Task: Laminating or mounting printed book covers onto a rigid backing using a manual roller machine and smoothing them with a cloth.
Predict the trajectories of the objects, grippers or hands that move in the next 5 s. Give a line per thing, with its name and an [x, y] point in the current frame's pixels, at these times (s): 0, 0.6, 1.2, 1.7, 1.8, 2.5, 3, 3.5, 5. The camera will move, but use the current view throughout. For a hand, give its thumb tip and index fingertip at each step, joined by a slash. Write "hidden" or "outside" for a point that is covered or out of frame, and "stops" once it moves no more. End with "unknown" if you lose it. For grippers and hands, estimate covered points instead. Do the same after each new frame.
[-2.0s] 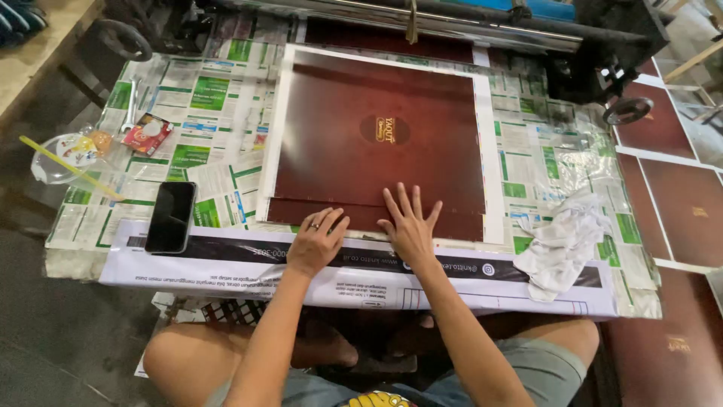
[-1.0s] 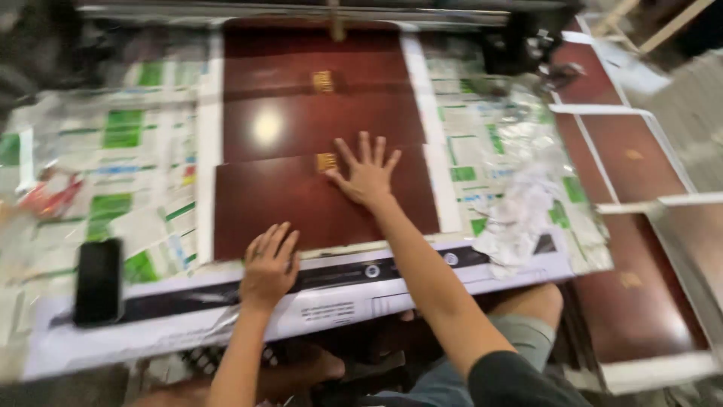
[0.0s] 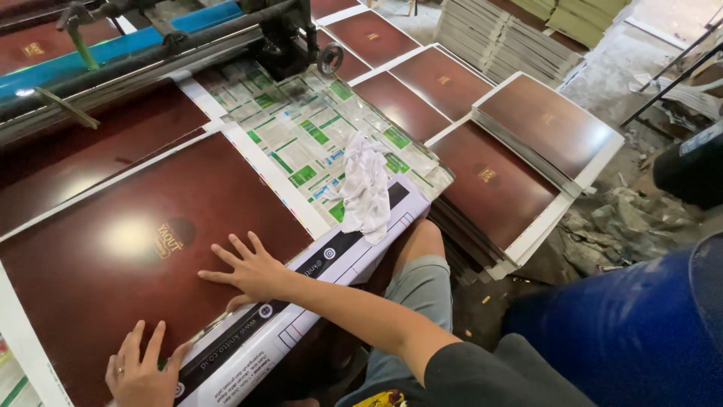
maroon printed cover sheet: [164, 241] [157, 239] [156, 219] [131, 200] [126, 193] [91, 174] [102, 166] [82, 154] hidden
maroon printed cover sheet: hidden hidden hidden [142, 285] [142, 285] [142, 285] [142, 285] [142, 285] [45, 242]
left hand: [189, 346]/[161, 328] [182, 333]/[165, 318] [194, 341]/[180, 321] [193, 343]/[179, 321] [191, 343]/[176, 321] [186, 349]/[164, 325] [188, 340]/[166, 318] [184, 344]/[165, 321] [178, 339]/[164, 328]
right hand: [229, 312]/[198, 272] [234, 303]/[197, 274] [222, 297]/[200, 269] [198, 284]/[188, 242] [192, 277]/[183, 235] [159, 248]/[155, 205] [172, 265]/[173, 228] [178, 304]/[168, 257] [198, 291]/[182, 256]

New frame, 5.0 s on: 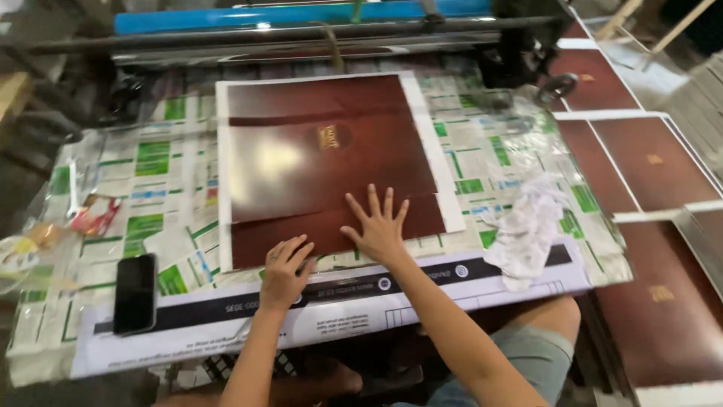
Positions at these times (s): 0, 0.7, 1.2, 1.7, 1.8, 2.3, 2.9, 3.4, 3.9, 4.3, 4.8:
maroon printed cover sheet: [328, 141] [309, 112] [320, 97] [392, 87] [392, 87] [392, 87] hidden hidden hidden hidden hidden
maroon printed cover sheet: [337, 232] [337, 232] [337, 232] [337, 232] [337, 232] [378, 174] [318, 142] [291, 113] [299, 86] [293, 87] [293, 87]
maroon printed cover sheet: hidden hidden hidden hidden hidden hidden [324, 218] [324, 218] [324, 218] [324, 218] [316, 154]
left hand: [311, 258]/[308, 243] [309, 261]/[308, 244] [311, 260]/[310, 244] [299, 255]/[298, 238] [300, 252]/[299, 238] [301, 269]/[297, 247] [300, 262]/[293, 241] [300, 257]/[287, 229] [300, 254]/[283, 223] [303, 253]/[287, 226] [308, 259]/[306, 241]
right hand: [341, 231]/[346, 196] [343, 193]/[351, 161] [341, 170]/[351, 141] [352, 264]/[358, 221] [359, 258]/[359, 220] [369, 233]/[358, 211] [343, 230]/[352, 193] [337, 193]/[346, 159] [331, 167]/[343, 134] [342, 253]/[338, 217] [341, 224]/[341, 198]

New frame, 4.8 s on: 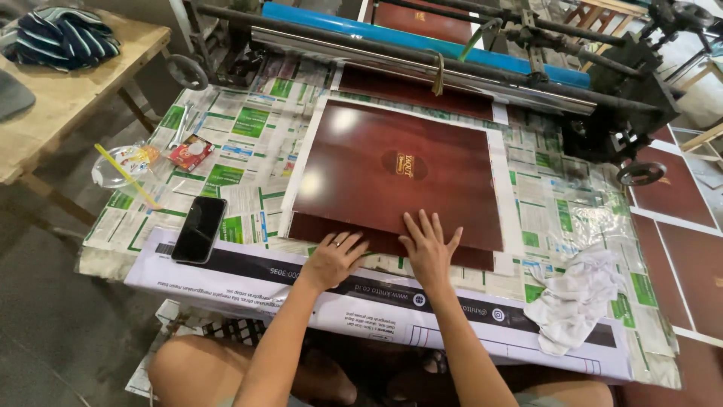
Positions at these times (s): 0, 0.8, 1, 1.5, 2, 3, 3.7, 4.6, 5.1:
maroon printed cover sheet: [403, 166] [399, 143] [402, 137] [400, 118] [437, 106] hidden hidden hidden hidden
maroon printed cover sheet: hidden [398, 213] [398, 213] [398, 213] [398, 213] [440, 182] [414, 143] [416, 104] [407, 95]
left hand: [361, 261]/[365, 243] [357, 260]/[358, 244] [357, 265]/[359, 248] [351, 266]/[352, 251] [354, 257]/[359, 232] [351, 267]/[357, 246] [365, 262]/[356, 220] stops
right hand: [400, 237]/[407, 213] [399, 219]/[412, 193] [398, 211]/[413, 184] [396, 187]/[412, 163] [387, 274]/[398, 239] [395, 270]/[414, 240] [401, 227]/[420, 197] [402, 185]/[419, 159] [403, 258]/[404, 224]

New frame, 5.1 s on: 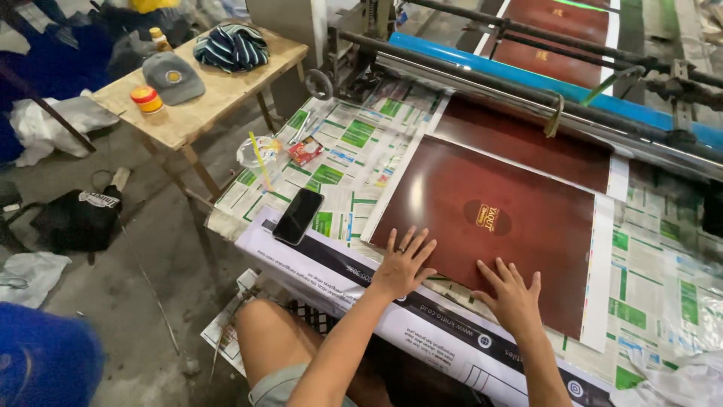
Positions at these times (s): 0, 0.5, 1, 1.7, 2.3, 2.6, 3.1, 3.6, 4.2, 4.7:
maroon printed cover sheet: [486, 217] [496, 197] [507, 185] [519, 152] [533, 144] [533, 144] hidden hidden hidden hidden
maroon printed cover sheet: hidden hidden [501, 226] [501, 226] [501, 226] [515, 207] [511, 197] [522, 171] [529, 156] [538, 150]
left hand: [434, 274]/[433, 243] [432, 276]/[437, 262] [429, 276]/[435, 262] [428, 274]/[436, 243] [432, 276]/[433, 247] [432, 281]/[447, 265] [434, 277]/[441, 264] [435, 276]/[441, 264] [433, 277]/[442, 260] [435, 278]/[438, 253]
right hand: [472, 294]/[482, 260] [477, 273]/[490, 250] [480, 264]/[500, 241] [490, 221]/[511, 201] [463, 304]/[482, 269] [483, 288]/[489, 267] [474, 291]/[495, 267] [491, 256]/[515, 234] [498, 231]/[524, 211] [462, 290]/[491, 258]

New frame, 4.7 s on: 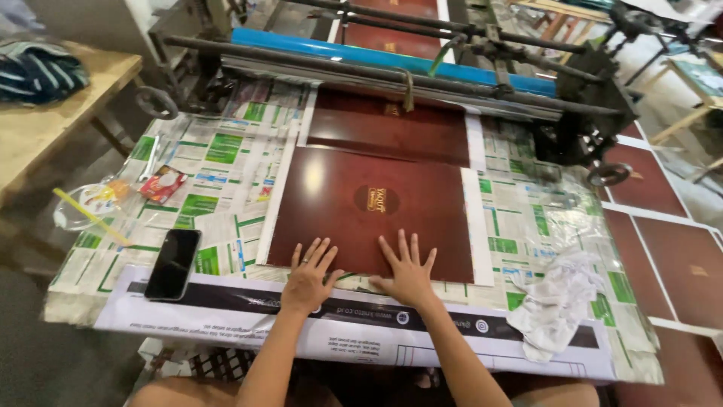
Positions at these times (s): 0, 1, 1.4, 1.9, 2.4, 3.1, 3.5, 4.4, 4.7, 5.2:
maroon printed cover sheet: [375, 206] [380, 186] [383, 149] [382, 139] [385, 127] [391, 115] hidden hidden hidden hidden
maroon printed cover sheet: hidden [368, 249] [368, 249] [368, 249] [368, 249] [377, 209] [372, 188] [377, 144] [377, 134] [368, 125]
right hand: [369, 271]/[384, 232] [383, 268]/[395, 239] [387, 224]/[400, 196] [387, 212]/[400, 185] [381, 216]/[395, 186] [391, 261]/[394, 238] [389, 266]/[398, 239] [386, 215]/[400, 189] [388, 204]/[401, 179] [376, 292]/[385, 244]

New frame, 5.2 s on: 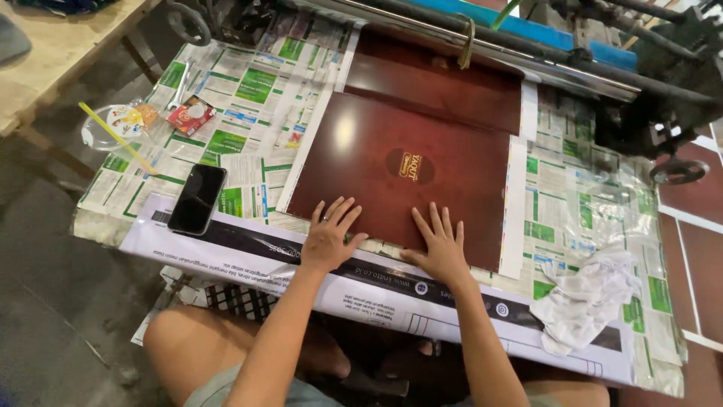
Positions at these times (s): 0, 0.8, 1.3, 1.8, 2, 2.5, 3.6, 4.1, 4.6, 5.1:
maroon printed cover sheet: [409, 168] [425, 141] [432, 118] [437, 93] [436, 85] [441, 80] hidden hidden hidden hidden
maroon printed cover sheet: hidden hidden [410, 174] [410, 174] [410, 174] [410, 174] [426, 123] [428, 111] [439, 86] [439, 77]
left hand: [365, 237]/[359, 207] [366, 227]/[365, 214] [362, 227]/[363, 214] [361, 226]/[363, 213] [363, 227]/[363, 213] [368, 232]/[363, 204] [372, 241]/[370, 219] stops
right hand: [399, 256]/[417, 209] [412, 232]/[424, 208] [415, 208]/[435, 180] [422, 175]/[443, 149] [422, 169]/[442, 142] [398, 227]/[419, 188] [410, 235]/[425, 206] [411, 202]/[430, 173] [429, 167]/[447, 141] [414, 242]/[426, 201]

